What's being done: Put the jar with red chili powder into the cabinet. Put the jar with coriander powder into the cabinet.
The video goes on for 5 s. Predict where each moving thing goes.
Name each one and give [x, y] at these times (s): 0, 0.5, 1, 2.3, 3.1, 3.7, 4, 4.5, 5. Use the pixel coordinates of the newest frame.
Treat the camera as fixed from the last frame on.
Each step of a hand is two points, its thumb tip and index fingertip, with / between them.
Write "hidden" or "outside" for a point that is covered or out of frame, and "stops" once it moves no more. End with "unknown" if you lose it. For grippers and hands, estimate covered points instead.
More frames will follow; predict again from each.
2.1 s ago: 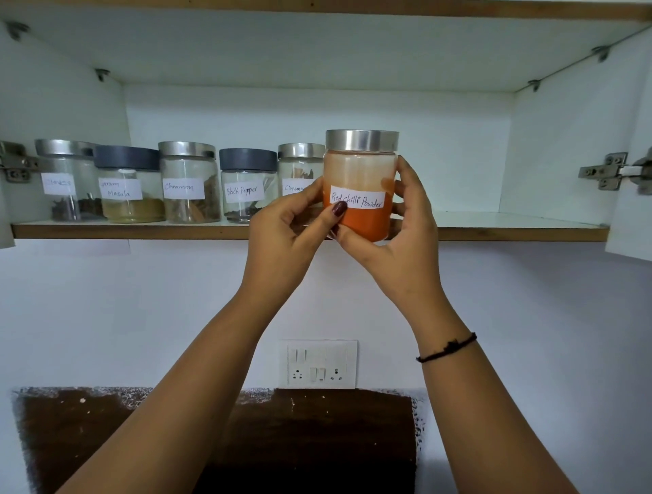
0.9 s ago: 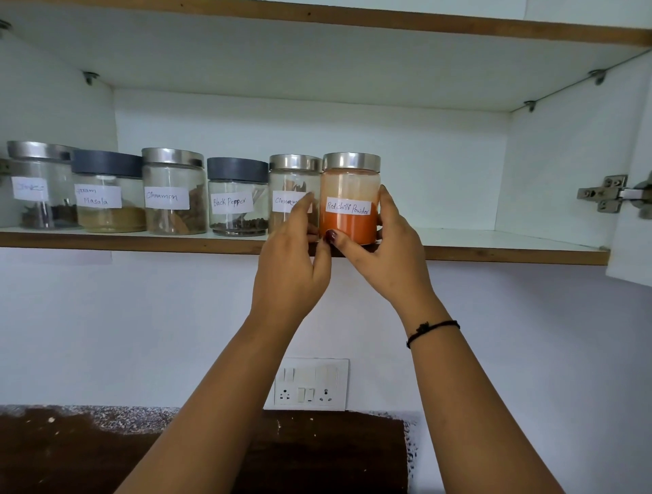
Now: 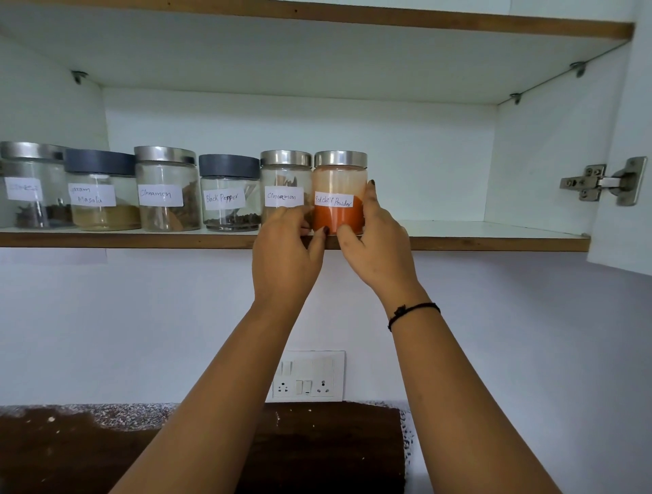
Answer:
red chili powder jar with steel lid: [339, 194] [339, 193] [339, 194] [340, 249] stops
left hand: [323, 222]/[311, 204] [319, 228]/[312, 214] [320, 231]/[315, 217] [355, 398]/[369, 387] outside outside outside outside outside
right hand: [337, 219]/[371, 178] [338, 219]/[368, 181] [346, 218]/[370, 179] [405, 413]/[396, 410] outside outside outside outside outside

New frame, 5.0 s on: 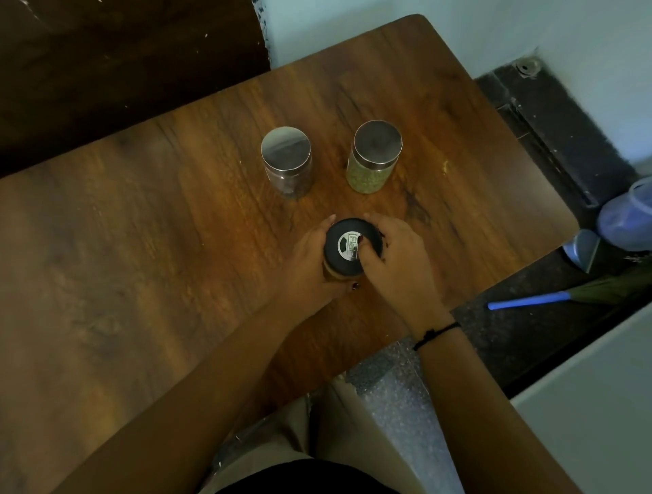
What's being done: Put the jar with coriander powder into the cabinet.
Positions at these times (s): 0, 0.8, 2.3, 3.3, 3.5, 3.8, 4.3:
coriander powder jar with grey lid: [351, 251] [298, 189] hidden hidden hidden hidden hidden
left hand: [356, 285]/[329, 218] [314, 222]/[268, 142] unknown
right hand: [362, 240]/[368, 213] [348, 156]/[345, 124] unknown

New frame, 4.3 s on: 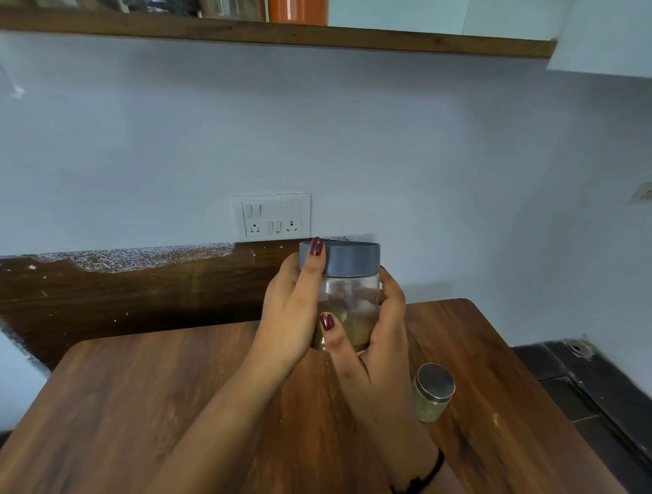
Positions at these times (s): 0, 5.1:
coriander powder jar with grey lid: [341, 295] [387, 124]
left hand: [318, 251]/[340, 254] [331, 89]/[375, 105]
right hand: [327, 313]/[375, 263] [373, 173]/[399, 135]

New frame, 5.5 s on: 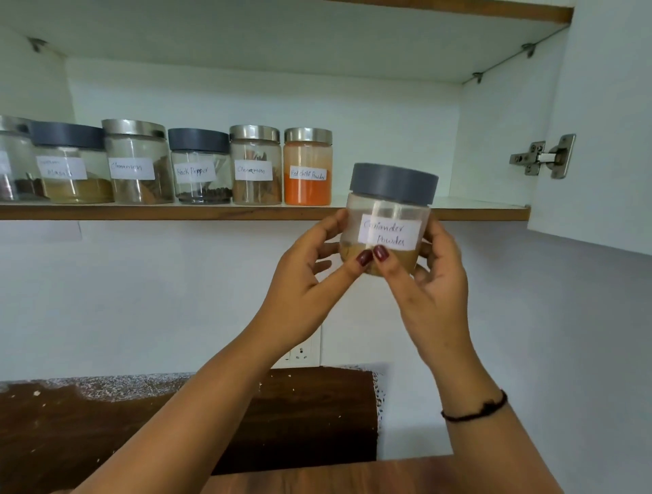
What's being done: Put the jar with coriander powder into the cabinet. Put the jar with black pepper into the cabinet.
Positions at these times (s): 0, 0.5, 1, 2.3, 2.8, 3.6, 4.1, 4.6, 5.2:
coriander powder jar with grey lid: [387, 219] [372, 169] [365, 171] [358, 171] stops
left hand: [365, 249]/[349, 210] [353, 200]/[340, 171] [353, 192]/[343, 183] [329, 278]/[339, 272] [312, 383]/[328, 394] [345, 489]/outside outside outside outside/[341, 489]
right hand: [377, 249]/[418, 208] [364, 191]/[397, 153] [364, 190]/[395, 157] [380, 282]/[377, 282] [366, 399]/[354, 403] outside outside outside outside/[380, 457]

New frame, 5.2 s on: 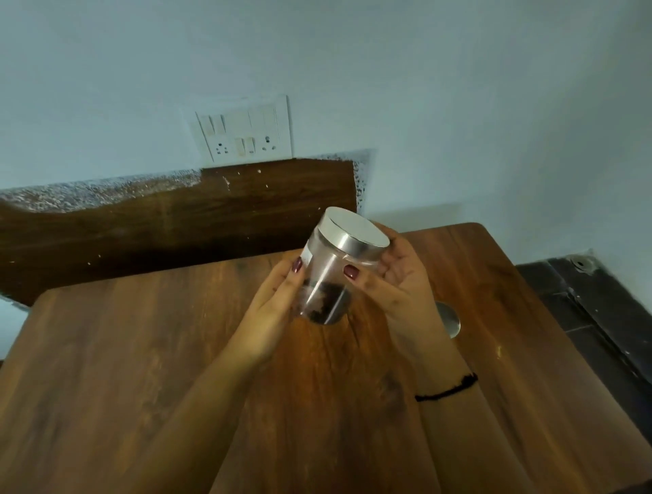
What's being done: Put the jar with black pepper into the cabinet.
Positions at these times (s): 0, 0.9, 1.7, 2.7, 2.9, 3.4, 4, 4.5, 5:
black pepper jar with steel lid: [338, 266] [38, 108] hidden outside outside outside outside outside outside
left hand: [303, 268]/[321, 261] [103, 184]/[168, 121] unknown
right hand: [338, 275]/[366, 228] [146, 228]/[226, 146] unknown

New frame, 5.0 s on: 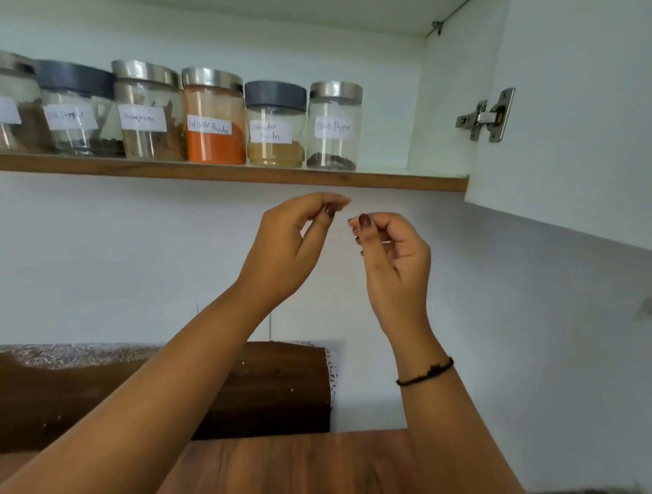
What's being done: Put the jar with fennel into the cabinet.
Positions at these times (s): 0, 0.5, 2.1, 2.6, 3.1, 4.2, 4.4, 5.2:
fennel jar with steel lid: hidden outside outside [326, 492] outside [105, 447] [119, 442] [150, 434]
left hand: [327, 208]/[343, 195] [334, 398]/[347, 404] outside [312, 472]/[337, 408] [208, 416]/[277, 378] [177, 377]/[221, 368] [192, 391]/[220, 365] [182, 352]/[242, 360]
right hand: [363, 221]/[353, 219] [385, 379]/[368, 386] outside unknown

